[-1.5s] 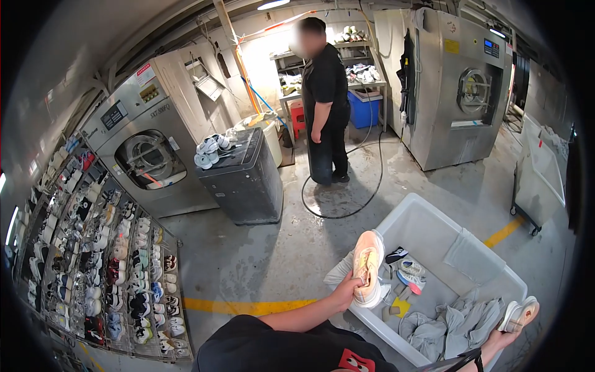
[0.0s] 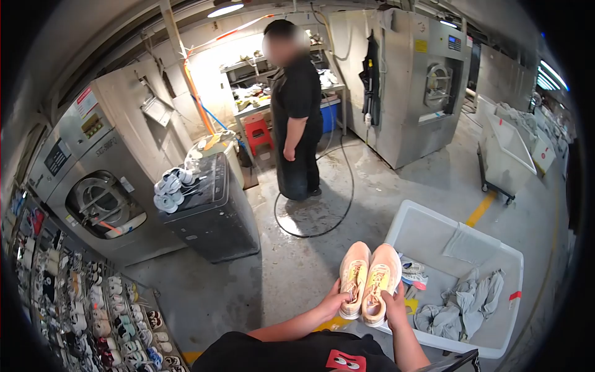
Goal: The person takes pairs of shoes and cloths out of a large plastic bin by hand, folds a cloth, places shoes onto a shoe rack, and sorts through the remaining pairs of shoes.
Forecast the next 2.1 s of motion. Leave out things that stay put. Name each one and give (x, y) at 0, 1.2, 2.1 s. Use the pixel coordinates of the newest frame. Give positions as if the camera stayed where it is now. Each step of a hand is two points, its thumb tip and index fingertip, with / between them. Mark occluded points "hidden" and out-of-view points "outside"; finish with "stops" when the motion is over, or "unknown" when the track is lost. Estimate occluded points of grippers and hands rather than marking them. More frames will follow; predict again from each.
peach sneaker with yellow laces: (353, 279) (370, 281) (367, 284)
peach sneaker with yellow laces: (380, 283) (395, 289) (419, 279)
left hand: (350, 297)/(347, 278) (361, 299)/(362, 278) (358, 299)/(363, 279)
right hand: (383, 293)/(396, 279) (389, 303)/(412, 290) (414, 293)/(435, 280)

